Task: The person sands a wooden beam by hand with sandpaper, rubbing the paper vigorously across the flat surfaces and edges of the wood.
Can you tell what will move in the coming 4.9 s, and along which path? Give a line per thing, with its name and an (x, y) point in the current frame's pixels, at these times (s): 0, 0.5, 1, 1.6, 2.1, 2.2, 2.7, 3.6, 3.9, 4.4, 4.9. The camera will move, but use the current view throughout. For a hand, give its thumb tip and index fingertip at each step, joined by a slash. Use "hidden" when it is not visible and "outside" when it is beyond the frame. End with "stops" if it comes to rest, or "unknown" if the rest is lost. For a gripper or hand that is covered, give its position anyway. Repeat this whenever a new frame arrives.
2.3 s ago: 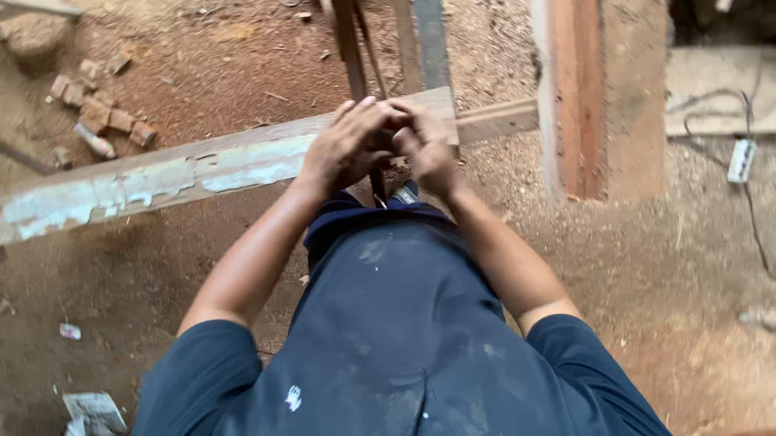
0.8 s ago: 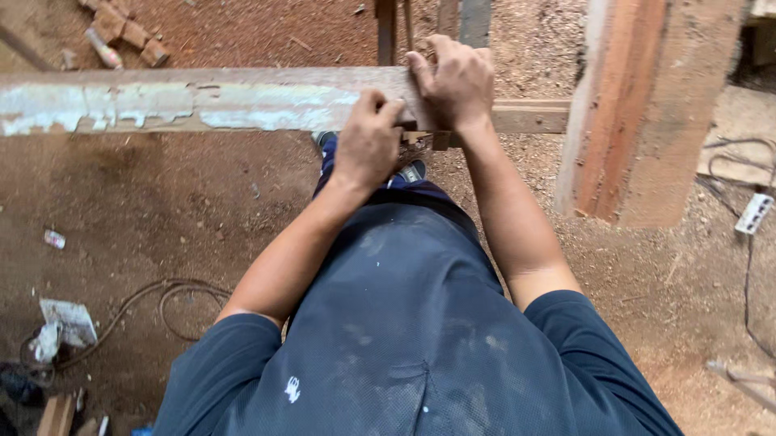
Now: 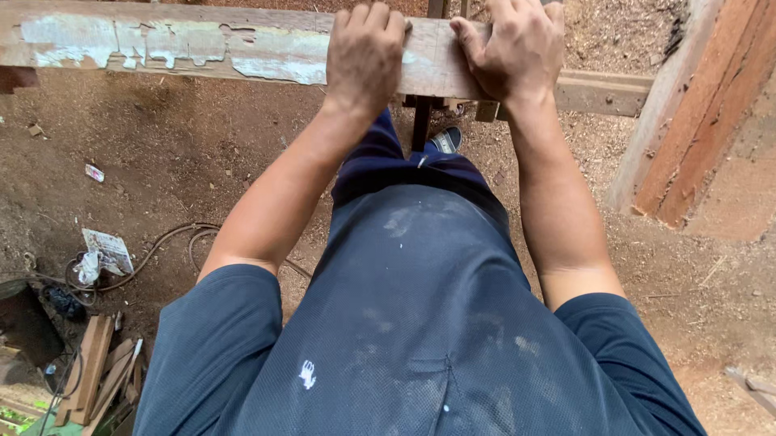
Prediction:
wooden beam with peeling pale paint: (182, 42) (189, 44) (195, 44) (180, 40) (188, 42) (199, 52) (193, 82) (320, 77) (335, 91) (314, 136) (326, 123)
folded brown sandpaper: (406, 27) hidden hidden hidden (414, 72) (400, 72) (347, 74) (167, 93) (179, 112) (153, 157) (151, 148)
left hand: (396, 40)/(394, 48) (393, 82)/(393, 87) (386, 63)/(389, 70) (406, 74)/(403, 79) (380, 70)/(390, 75) (323, 37)/(333, 51) (352, 69)/(359, 61) (179, 83)/(161, 70) (139, 98)/(163, 83) (131, 151)/(144, 128) (133, 155)/(147, 146)
right hand: (462, 22)/outside (455, 11)/(497, 11) (458, 16)/(499, 28) outside/(508, 21) outside/(508, 9) (488, 5)/(510, 12) outside (450, 25)/(481, 19) (463, 43)/(502, 52) (320, 104)/(338, 71) (256, 115)/(252, 71)

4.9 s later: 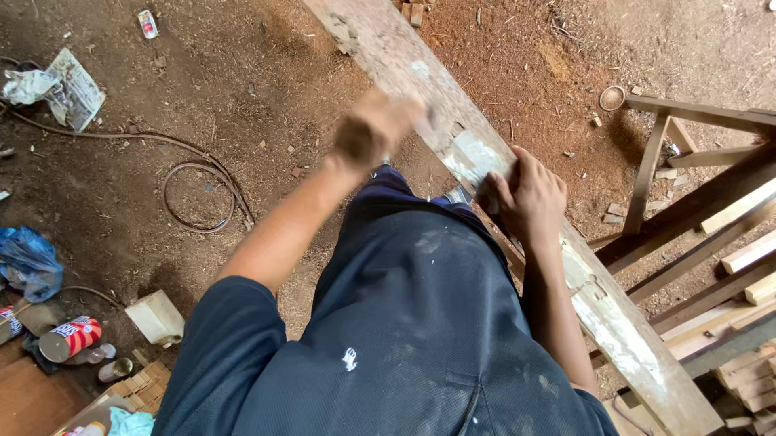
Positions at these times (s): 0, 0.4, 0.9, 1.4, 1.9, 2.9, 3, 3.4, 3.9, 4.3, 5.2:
wooden beam with peeling pale paint: (552, 242) (553, 264) (567, 284) (557, 284) (557, 279) (559, 276) (557, 286) (557, 278) (556, 287) stops
folded brown sandpaper: (424, 115) (408, 115) (389, 116) (341, 46) (372, 78) (420, 82) (352, 8) (386, 57) (347, 35) (348, 38) (382, 62)
left hand: (410, 105)/(421, 110) (479, 178)/(490, 171) (387, 129)/(398, 126) (341, 54)/(354, 51) (375, 85)/(387, 86) (417, 100)/(423, 103) (403, 73)/(410, 76) (410, 94)/(417, 102) (351, 63)/(369, 75) (347, 51)/(358, 53) (389, 65)/(389, 70)
right hand: (493, 172)/(519, 147) (507, 176)/(543, 151) (519, 178)/(536, 175) (518, 178)/(528, 182) (515, 175)/(527, 178) (514, 173)/(520, 180) (510, 174)/(517, 181) (512, 172)/(518, 177) (520, 178)/(525, 185) stops

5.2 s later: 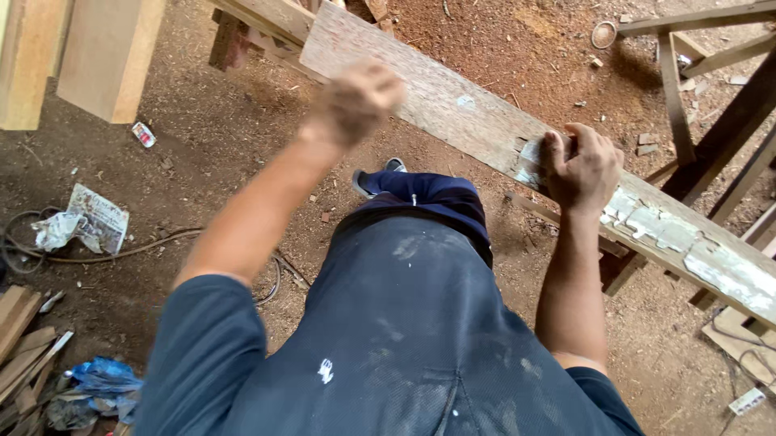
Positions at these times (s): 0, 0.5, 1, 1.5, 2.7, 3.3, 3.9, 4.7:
wooden beam with peeling pale paint: (649, 222) (654, 220) (654, 220) (652, 222) (668, 203) (689, 179) (677, 200) (586, 150)
folded brown sandpaper: (386, 82) (445, 117) (503, 151) (501, 146) (577, 118) hidden hidden (563, 100)
left hand: (393, 81)/(395, 86) (432, 106)/(435, 107) (487, 166)/(499, 168) (493, 162)/(501, 166) (397, 26)/(385, 38) (407, 33)/(398, 32) (421, 34)/(403, 30) (510, 71)/(494, 67)
right hand: (558, 132)/(572, 130) (564, 131)/(579, 130) (560, 132)/(573, 133) (563, 135)/(568, 133) (502, 119)/(559, 89) (622, 122)/(688, 109) (616, 166)/(685, 173) (541, 119)/(601, 86)

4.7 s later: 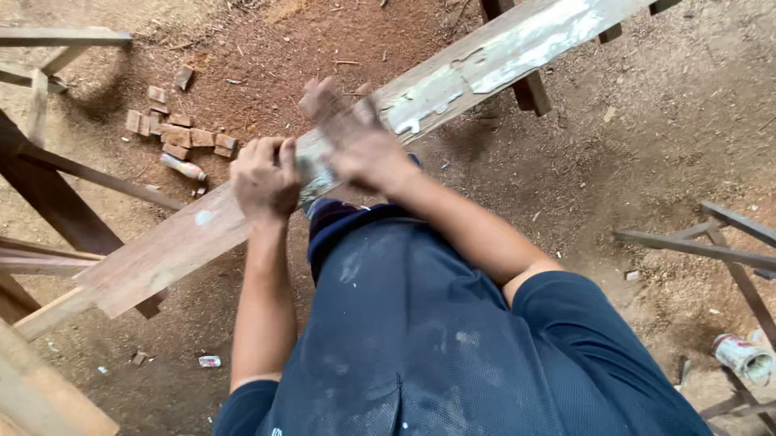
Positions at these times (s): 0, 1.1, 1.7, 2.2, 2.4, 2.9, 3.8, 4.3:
wooden beam with peeling pale paint: (406, 104) (373, 124) (374, 118) (375, 120) (377, 117) (382, 128) (286, 198) (301, 190)
folded brown sandpaper: (346, 107) (407, 83) (373, 93) (437, 52) hidden hidden hidden (608, 11)
left hand: (291, 141)/(286, 144) (358, 170)/(310, 109) (359, 174)/(309, 105) (359, 179)/(308, 112) (359, 176)/(309, 112) (362, 182)/(312, 123) (400, 179)/(359, 119) (398, 177)/(354, 115)
right hand: (353, 129)/(350, 73) (380, 112)/(395, 49) (355, 144)/(346, 82) (414, 79)/(413, 45) (531, 7)/(525, 6) outside (552, 21)/outside (524, 26)/outside

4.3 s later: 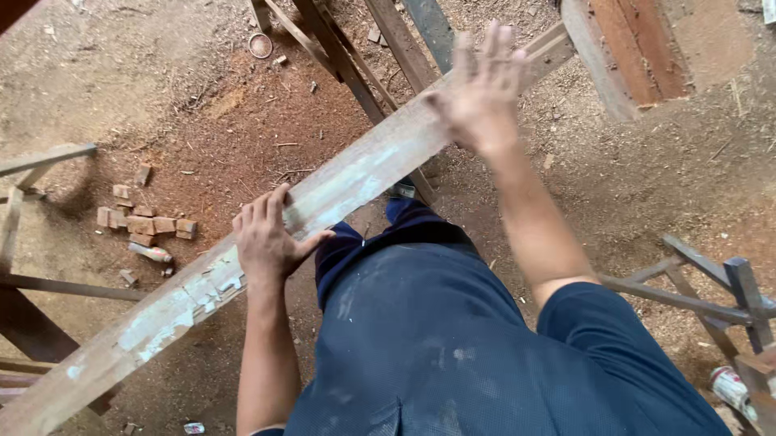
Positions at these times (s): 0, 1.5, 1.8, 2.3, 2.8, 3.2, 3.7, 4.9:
wooden beam with peeling pale paint: (236, 269) (234, 254) (211, 258) (215, 249) (207, 263) (208, 257) (219, 258) (215, 222)
folded brown sandpaper: (491, 67) (484, 78) (407, 132) (453, 128) (361, 156) (346, 150) (345, 170) (364, 137)
left hand: (335, 238)/(282, 186) (351, 218)/(311, 156) (297, 183)/(286, 162) (228, 182)/(246, 177) (292, 169)/(281, 160) (324, 185)/(298, 153) (356, 203)/(346, 176) (426, 169)/(357, 131)
right hand: (421, 88)/(468, 26) (478, 95)/(459, 91) (398, 140)/(390, 140) (443, 140)/(432, 118) (362, 173)/(344, 146) (339, 192)/(344, 129) (362, 86)/(370, 61) (355, 77)/(381, 84)

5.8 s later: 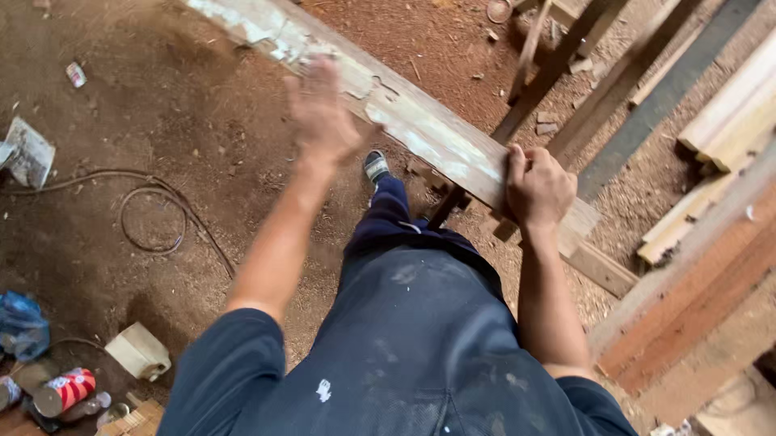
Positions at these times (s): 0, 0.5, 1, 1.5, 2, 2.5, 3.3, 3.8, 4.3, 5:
wooden beam with peeling pale paint: (325, 58) (329, 60) (343, 65) (362, 69) (351, 80) (340, 61) (345, 42) (369, 70) (398, 80) (379, 94)
folded brown sandpaper: (321, 75) (322, 56) (389, 107) (406, 112) (403, 121) (378, 96) (373, 16) (435, 66) (441, 86) hidden
left hand: (389, 129)/(344, 69) (389, 113)/(348, 61) (409, 164)/(391, 87) (411, 128)/(404, 98) (402, 120)/(389, 105) (385, 95)/(364, 80) outside/(365, 12) (440, 64)/(431, 58) (446, 86)/(438, 82) (426, 71)/(409, 81)
right hand: (520, 150)/(524, 163) (522, 147)/(531, 156) (513, 157)/(531, 142) (515, 160)/(538, 146) (485, 189)/(522, 131) (516, 203)/(517, 137) (507, 200)/(511, 153) (503, 189)/(504, 144) (533, 181)/(521, 138) (543, 186)/(525, 147)

